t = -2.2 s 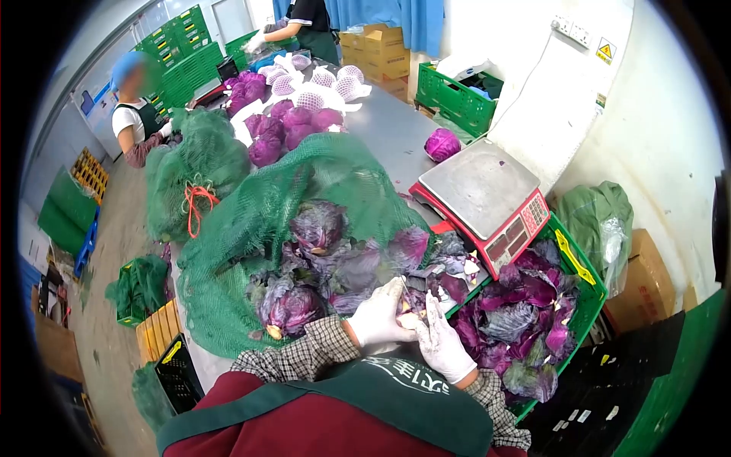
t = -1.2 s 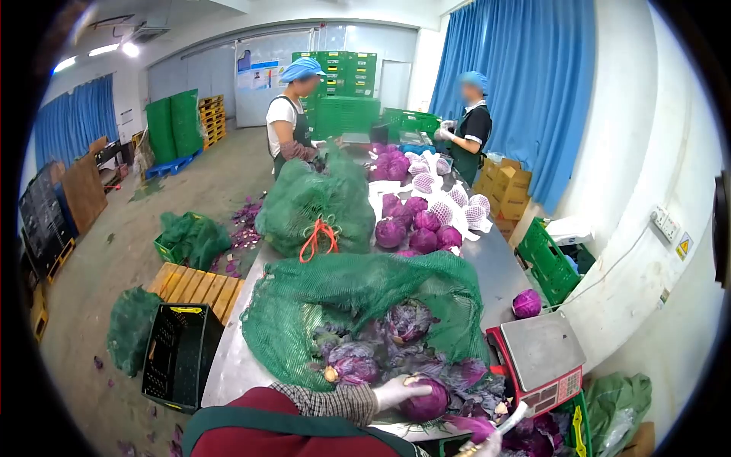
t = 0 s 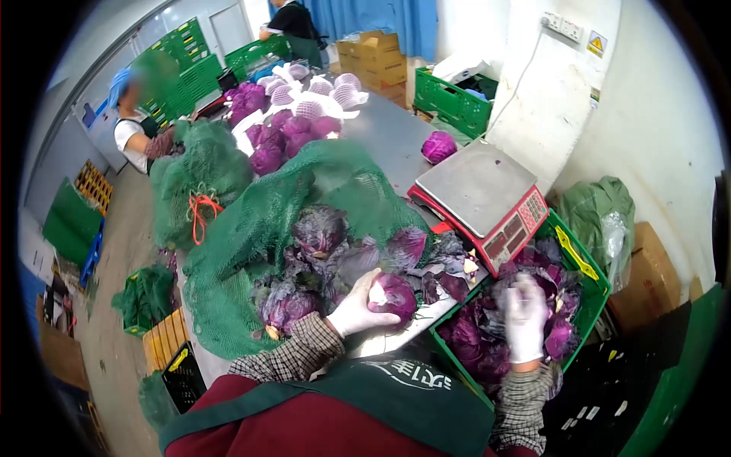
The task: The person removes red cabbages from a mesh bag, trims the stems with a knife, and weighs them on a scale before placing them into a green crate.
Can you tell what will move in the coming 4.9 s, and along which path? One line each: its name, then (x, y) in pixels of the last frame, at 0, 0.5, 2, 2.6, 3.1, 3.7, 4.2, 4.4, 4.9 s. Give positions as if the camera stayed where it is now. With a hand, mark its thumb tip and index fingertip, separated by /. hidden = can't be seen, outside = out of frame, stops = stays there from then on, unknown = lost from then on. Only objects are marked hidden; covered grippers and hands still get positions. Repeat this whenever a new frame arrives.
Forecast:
red cabbage: (391, 300) (398, 297) (371, 284) (389, 273) (362, 260) (412, 302) (424, 302) (429, 306) (389, 315)
curved knife with wooden handle: (521, 286) (408, 294) (523, 283) (408, 296) (518, 283) (434, 295) (433, 302) (450, 291) (441, 289)
left hand: (395, 319)/(376, 270) (411, 324)/(389, 264) (340, 272)/(373, 269) (358, 263)/(391, 255) (333, 241)/(380, 236) (416, 327)/(399, 273) (429, 330)/(412, 276) (431, 334)/(417, 281) (391, 310)/(374, 284)
right hand: (509, 295)/(514, 287) (413, 315)/(425, 288) (504, 307)/(509, 300) (415, 310)/(420, 298) (494, 309)/(503, 287) (432, 313)/(438, 294) (436, 320)/(443, 304) (450, 306)/(450, 301) (441, 317)/(445, 306)

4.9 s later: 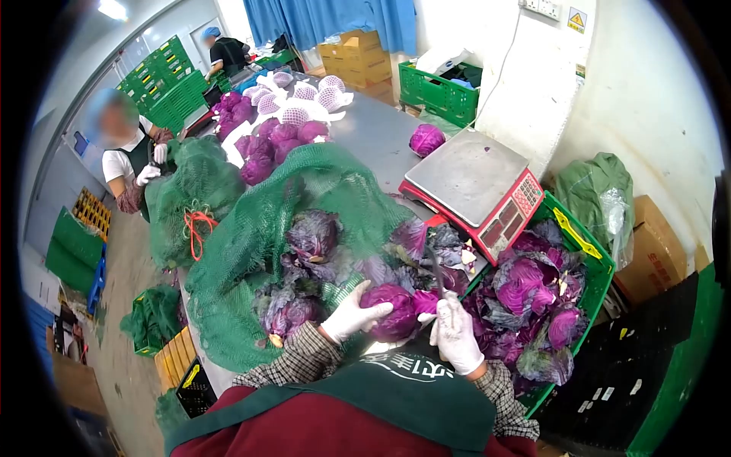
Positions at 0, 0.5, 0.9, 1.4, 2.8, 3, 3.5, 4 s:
red cabbage: (388, 313) (382, 288) (387, 284) (376, 299) (379, 327) (408, 306) (378, 284) (424, 208)
curved knife with wooden handle: (437, 283) (495, 273) (400, 297) (447, 310) (540, 257) (471, 282) (460, 286) (460, 312)
left hand: (388, 308)/(372, 284) (370, 280)/(372, 258) (367, 269)/(371, 258) (355, 266)/(397, 266) (341, 308)/(408, 287) (377, 283)/(396, 223) (382, 320)/(371, 240) (428, 201)/(410, 180)
right hand: (439, 311)/(443, 300) (478, 299)/(491, 275) (410, 319)/(411, 311) (402, 336)/(431, 291) (515, 272)/(519, 265) (460, 305)/(443, 279) (433, 312)/(435, 286) (439, 338)/(434, 326)

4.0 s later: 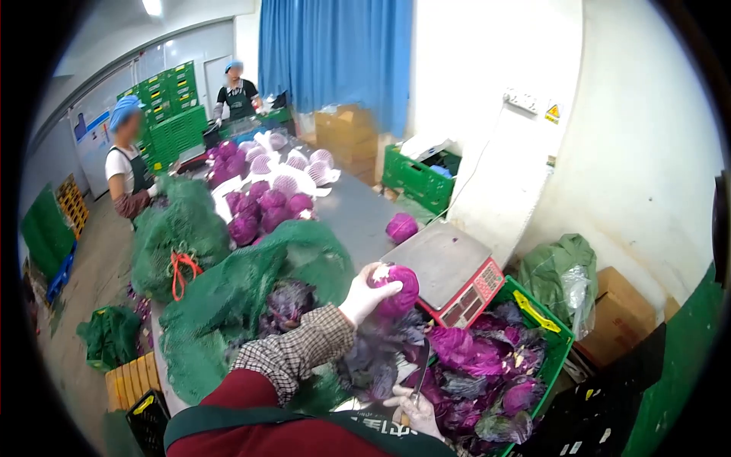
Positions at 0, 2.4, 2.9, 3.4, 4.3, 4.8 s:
red cabbage: (394, 291) hidden (253, 199) stops
red cabbage: (256, 364) (256, 364) (256, 364) (297, 377) (327, 356) (348, 347)
curved knife with wooden handle: (420, 379) hidden hidden hidden (354, 356) (358, 359)

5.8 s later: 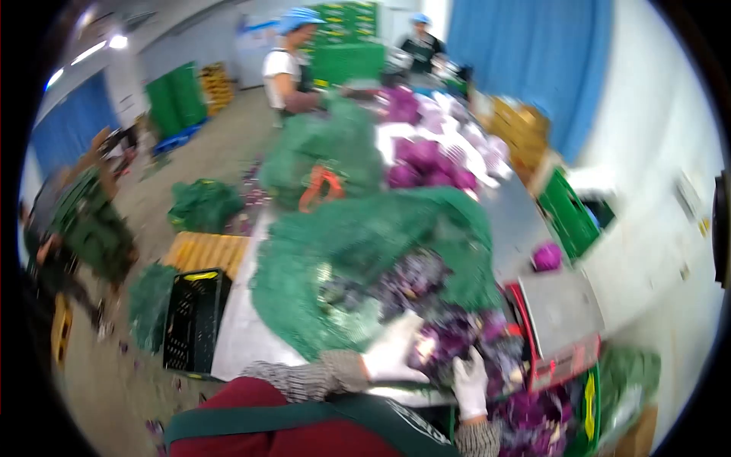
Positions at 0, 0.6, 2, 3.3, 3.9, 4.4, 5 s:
red cabbage: (435, 345) (430, 330) (418, 350) (418, 345) (429, 345) (389, 341) (402, 342)
curved knife with wooden handle: (459, 343) (447, 340) (448, 322) (428, 332) (453, 319) (454, 327) (429, 328)
left hand: (424, 373)/(423, 316) (420, 342)/(404, 296) (410, 372)/(404, 319) (415, 366)/(406, 314) (424, 367)/(409, 317) (388, 367)/(374, 318) (403, 352)/(380, 323)
right hand: (455, 360)/(468, 349) (439, 363)/(441, 342) (443, 345)/(443, 331) (428, 351)/(438, 336) (447, 332)/(449, 334) (436, 333)/(468, 304) (421, 344)/(420, 337)

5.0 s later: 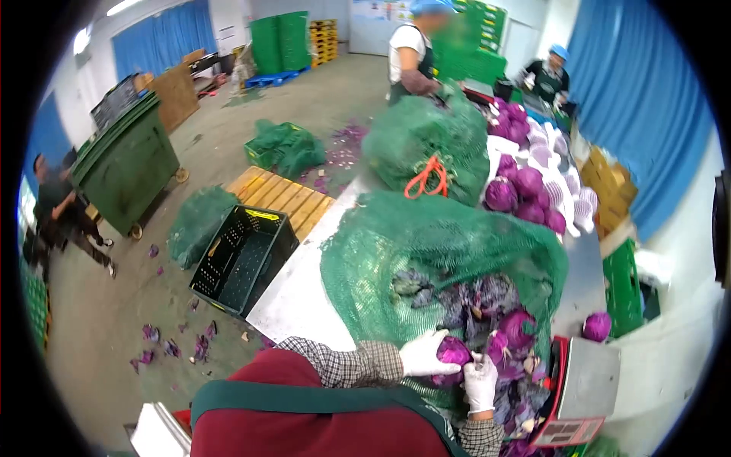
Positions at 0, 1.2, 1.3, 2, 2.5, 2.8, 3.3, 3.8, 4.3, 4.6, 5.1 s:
red cabbage: (450, 356) (443, 345) (441, 346) (427, 365) (439, 371) (449, 362) (437, 344) (438, 348) (457, 364) (455, 359) (445, 386)
curved knife with wooden handle: (484, 354) (463, 341) (463, 341) (503, 377) (489, 355) (497, 364) (499, 363) (486, 357) (503, 388) outside (484, 383)
left hand: (455, 368)/(442, 332) (451, 340)/(433, 328) (449, 338)/(431, 331) (414, 371)/(434, 339) (429, 366)/(444, 328) (442, 380)/(453, 332) (438, 350)/(441, 320) (436, 349)/(444, 323) (467, 360)/(463, 335) (463, 348)/(463, 338) (446, 367)/(448, 351)
right hand: (471, 366)/(472, 359) (446, 356)/(459, 343) (453, 352)/(458, 344) (489, 383)/(500, 376) (467, 369)/(465, 372) (483, 370)/(483, 374) (483, 370)/(485, 371) (462, 364)/(461, 367) (485, 391)/(485, 387) outside (471, 390)/(472, 382)

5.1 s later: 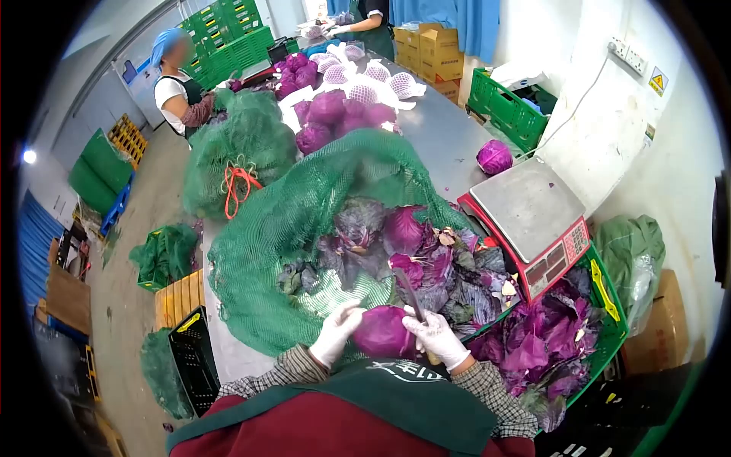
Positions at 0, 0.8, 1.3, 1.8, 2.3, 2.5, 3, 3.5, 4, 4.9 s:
red cabbage: (384, 332) (383, 310) (389, 311) (374, 314) (349, 300) (388, 298) (355, 274) (400, 293) (389, 304) (358, 99)
curved knife with wooden handle: (413, 302) (414, 286) (406, 289) (419, 273) (546, 303) (473, 312) (496, 291) (456, 278) (448, 259) (419, 266)
left hand: (365, 319)/(362, 301) (388, 338)/(378, 283) (398, 336)/(382, 289) (378, 341)/(358, 296) (320, 309)/(332, 271) (374, 318)/(365, 267) (351, 263)/(392, 272) (393, 269)/(432, 297) (385, 272)/(419, 280) (385, 114)/(373, 91)
right hand: (404, 319)/(406, 308) (411, 308)/(412, 294) (408, 307)/(413, 290) (423, 301)/(422, 286) (544, 326)/(553, 305) (451, 325)/(465, 291) (479, 315)/(486, 301) (440, 301)/(438, 279) (430, 279)/(427, 288) (412, 289)/(405, 286)

